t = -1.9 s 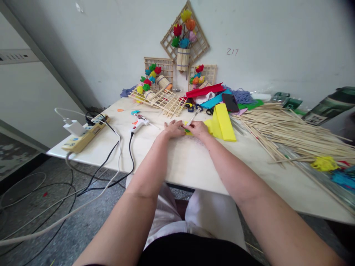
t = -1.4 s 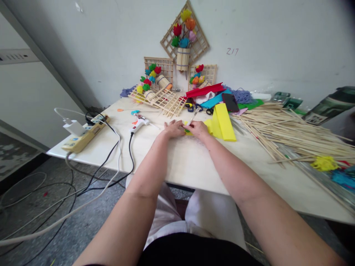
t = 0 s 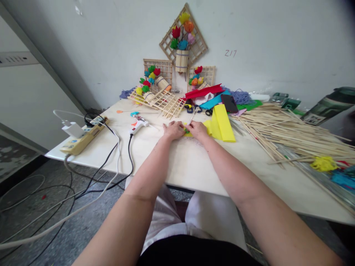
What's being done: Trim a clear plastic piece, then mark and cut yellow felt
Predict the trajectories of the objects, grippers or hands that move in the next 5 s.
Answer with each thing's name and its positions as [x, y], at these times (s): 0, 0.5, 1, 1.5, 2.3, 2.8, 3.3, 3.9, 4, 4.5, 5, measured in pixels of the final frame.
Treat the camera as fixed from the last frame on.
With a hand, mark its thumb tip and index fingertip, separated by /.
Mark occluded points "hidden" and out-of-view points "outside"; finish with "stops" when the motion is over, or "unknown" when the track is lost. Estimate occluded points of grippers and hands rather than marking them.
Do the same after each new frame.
white pen: [193, 117] [193, 117] [194, 118] [193, 117] [194, 117] [198, 117] [201, 118] [198, 119] [198, 119] [204, 115] [202, 119]
small green petal template: [186, 131] [187, 131] [187, 131] [187, 131] [188, 131] [187, 130] [186, 131] [185, 124] [184, 122] [199, 118] [188, 125]
yellow felt strip: [189, 134] [189, 134] [189, 134] [189, 134] [189, 134] [189, 134] [189, 134] [193, 132] [195, 132] [196, 133] [193, 134]
right hand: [184, 125]/[187, 126] [184, 125]/[187, 127] [186, 125]/[188, 126] [186, 125]/[188, 126] [187, 125]/[189, 126] [191, 122]/[191, 123] [195, 121]/[195, 123] [191, 123]/[191, 124] [191, 123]/[191, 124] [195, 121]/[194, 121] [195, 121]/[193, 121]

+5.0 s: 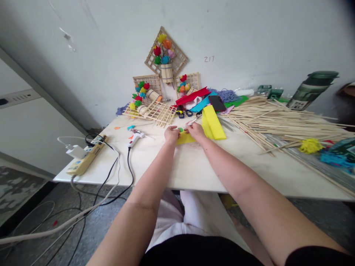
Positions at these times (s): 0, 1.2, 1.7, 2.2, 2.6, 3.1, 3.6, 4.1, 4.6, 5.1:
white pen: [192, 122] [188, 128] [191, 128] [189, 130] [187, 131] [186, 129] [194, 127] [191, 132] stops
left hand: [180, 130]/[177, 127] [181, 130]/[181, 128] [186, 136]/[183, 127] [186, 137]/[180, 127] [185, 137]/[180, 131] [186, 137]/[181, 133] [187, 136]/[183, 133] [186, 135]/[184, 132] [186, 136]/[183, 132] [185, 135]/[181, 132]

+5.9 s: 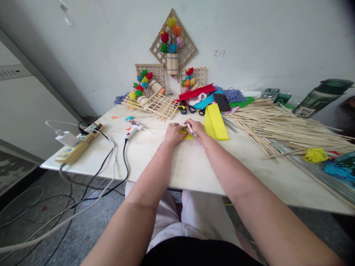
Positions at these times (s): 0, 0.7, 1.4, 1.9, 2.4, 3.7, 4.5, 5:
white pen: [191, 130] [195, 119] [196, 116] [192, 116] [190, 115] stops
left hand: [187, 132]/[185, 128] [188, 134]/[185, 133] [189, 136]/[185, 132] [190, 137]/[185, 129] [192, 138]/[185, 128] [194, 140]/[184, 127] stops
right hand: [186, 129]/[184, 125] [189, 122]/[188, 124] [187, 120]/[186, 123] [184, 122]/[184, 123] [182, 122]/[184, 124] stops

